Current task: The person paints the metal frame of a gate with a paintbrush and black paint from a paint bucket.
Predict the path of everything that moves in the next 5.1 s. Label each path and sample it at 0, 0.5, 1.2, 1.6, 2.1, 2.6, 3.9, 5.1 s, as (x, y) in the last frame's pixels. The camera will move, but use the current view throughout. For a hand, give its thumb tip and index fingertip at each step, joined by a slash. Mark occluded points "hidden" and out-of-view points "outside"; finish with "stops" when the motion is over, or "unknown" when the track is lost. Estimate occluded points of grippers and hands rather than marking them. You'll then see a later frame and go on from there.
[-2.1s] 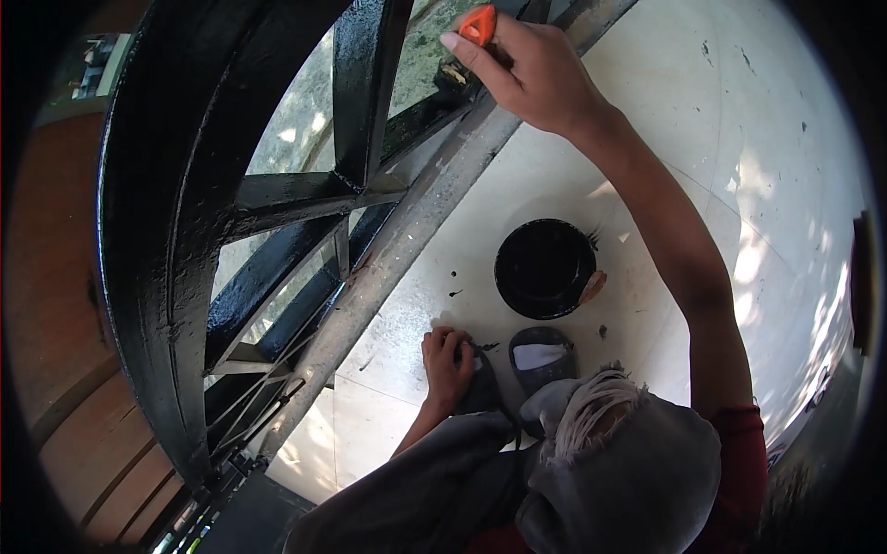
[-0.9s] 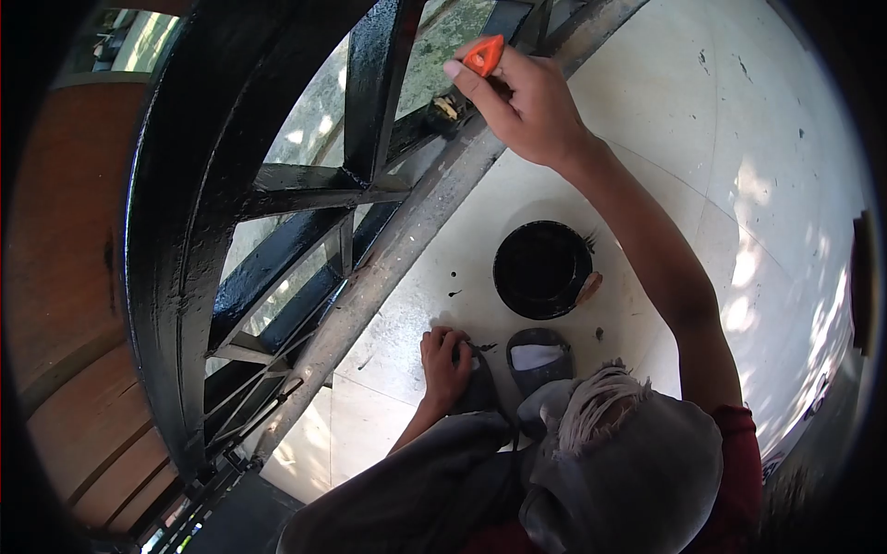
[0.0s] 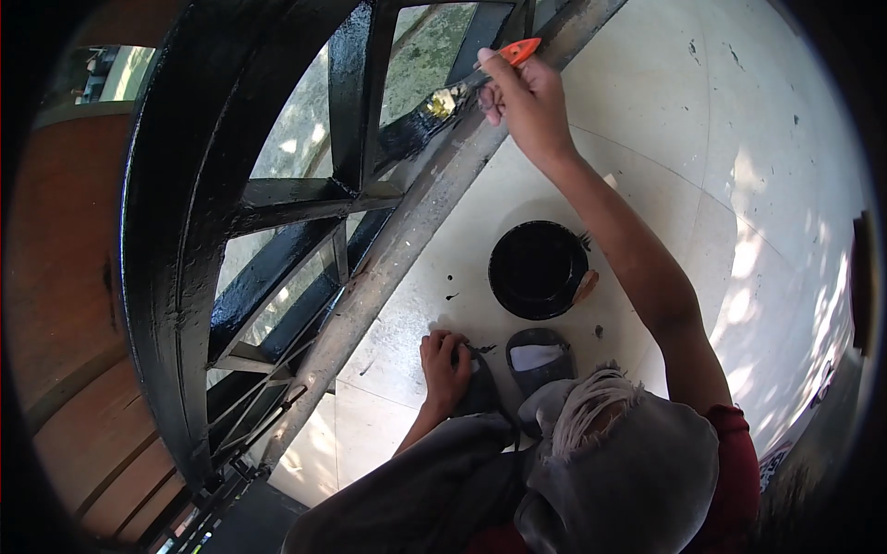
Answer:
paintbrush with orange-tipped handle: (467, 86) (488, 72) (486, 58) (449, 97) (444, 126) (454, 101) (450, 122) (437, 78)
right hand: (480, 52)/(481, 74) (491, 49)/(505, 65) (481, 58)/(494, 49) (453, 113)/(452, 93) (453, 133)/(452, 117) (461, 116)/(457, 97) (461, 138)/(458, 118) (466, 82)/(457, 80)

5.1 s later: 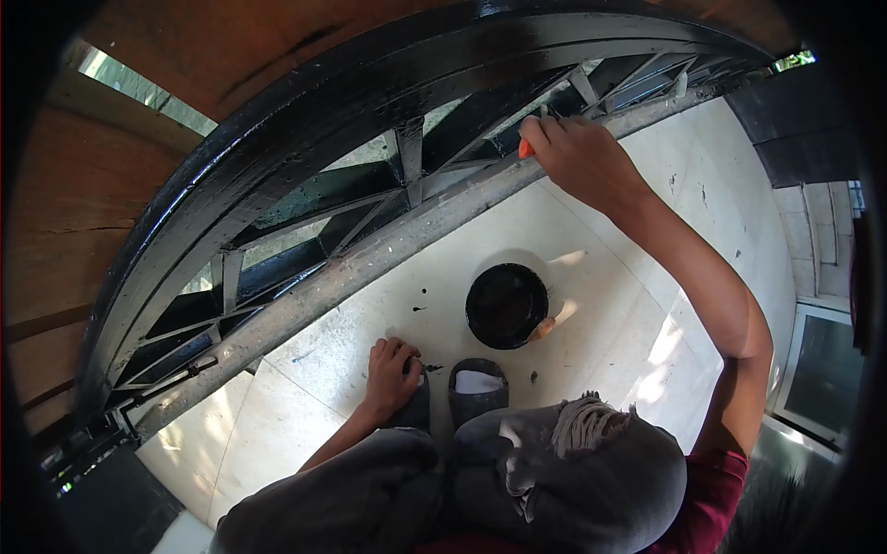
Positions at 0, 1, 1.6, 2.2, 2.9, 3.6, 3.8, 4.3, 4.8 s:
paintbrush with orange-tipped handle: (534, 127) (575, 163) (555, 161) (572, 147) (537, 178) (477, 208) (471, 208) (463, 214) (455, 192)
right hand: (548, 140)/(548, 136) (585, 177)/(584, 161) (555, 176)/(555, 191) (571, 164)/(578, 177) (546, 198)/(551, 215) (492, 234)/(494, 212) (479, 225)/(482, 202) (469, 239)/(470, 221) (463, 223)/(466, 204)

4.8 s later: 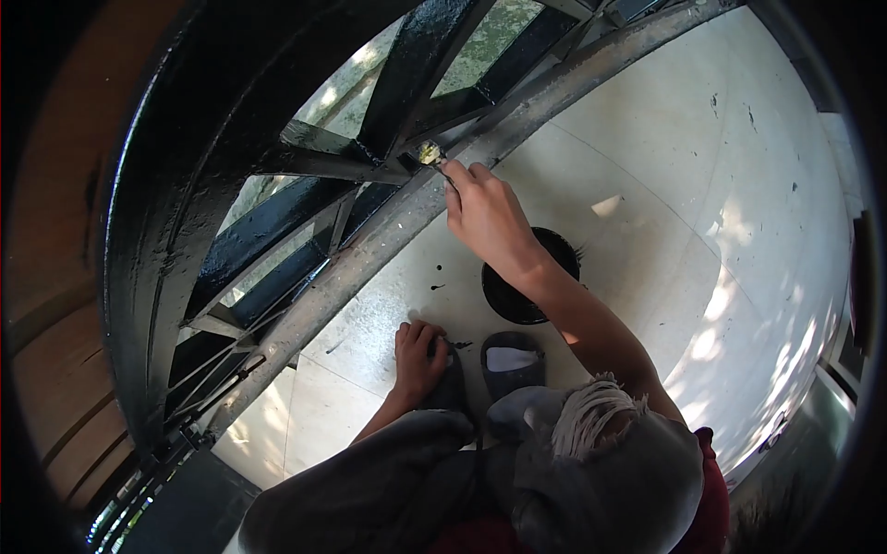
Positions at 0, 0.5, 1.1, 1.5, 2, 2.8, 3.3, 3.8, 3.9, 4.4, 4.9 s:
paintbrush with orange-tipped handle: (438, 162) (473, 163) (441, 165) (432, 175) (453, 191) (483, 194) (468, 158) (480, 187) (467, 169) stops
right hand: (455, 196)/(454, 173) (483, 190)/(481, 170) (455, 192)/(456, 175) (452, 208)/(446, 188) (475, 216)/(466, 188) (500, 208)/(498, 208) (480, 166)/(479, 169) (492, 206)/(494, 194) (473, 184)/(478, 171) (479, 192)/(480, 178) (476, 194)/(482, 180)

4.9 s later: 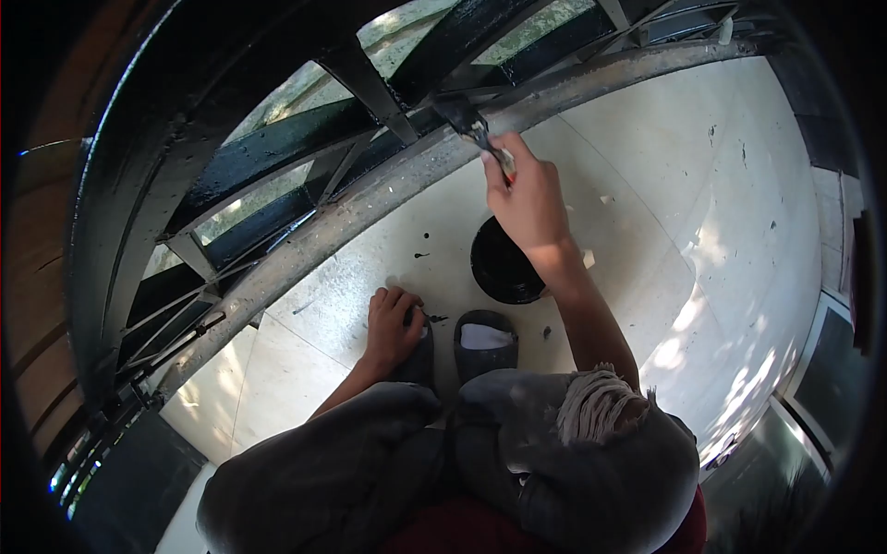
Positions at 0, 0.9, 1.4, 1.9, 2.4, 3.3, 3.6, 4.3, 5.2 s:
paintbrush with orange-tipped handle: (482, 141) (482, 119) (492, 119) (518, 150) (519, 142) (517, 137) (515, 135) (503, 143) (502, 153)
right hand: (488, 163)/(495, 152) (488, 127)/(494, 148) (505, 136)/(504, 157) (533, 167)/(528, 193) (542, 152)/(534, 179) (525, 162)/(517, 186) (518, 161)/(511, 181) (514, 167)/(500, 194) (512, 177)/(492, 207)

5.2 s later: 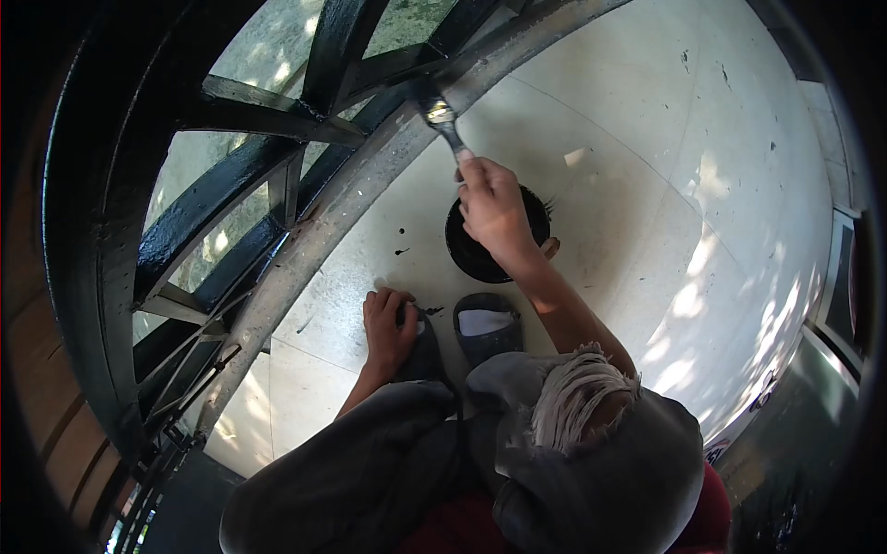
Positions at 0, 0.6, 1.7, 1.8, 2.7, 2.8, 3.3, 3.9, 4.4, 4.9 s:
paintbrush with orange-tipped handle: (449, 130) (449, 131) (448, 109) (435, 127) (438, 108) (414, 99) (441, 108) (401, 152) (418, 122) (413, 132)
right hand: (464, 153)/(454, 188) (468, 146)/(450, 178) (460, 148)/(454, 114) (445, 158)/(445, 127) (451, 154)/(433, 116) (442, 145)/(420, 107) (440, 158)/(432, 123) (423, 186)/(413, 159) (456, 156)/(439, 130) (445, 154)/(434, 128)

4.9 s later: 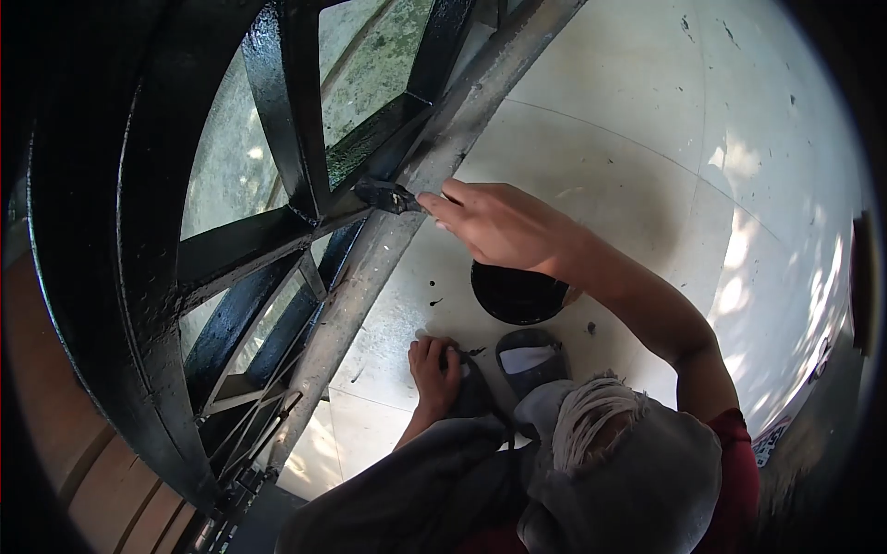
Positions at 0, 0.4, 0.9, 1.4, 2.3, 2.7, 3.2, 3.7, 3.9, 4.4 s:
paintbrush with orange-tipped handle: (412, 204) (405, 185) (433, 190) (421, 203) (518, 248) (555, 299) (557, 308) (586, 263) (595, 258) (587, 260)
right hand: (449, 220)/(432, 194) (442, 207)/(431, 185) (456, 195)/(459, 188) (448, 195)/(450, 197) (561, 265)/(559, 219) (546, 318)/(561, 296) (556, 325)/(572, 309) (621, 235)/(622, 265) (627, 238)/(620, 258) (627, 228)/(613, 242)

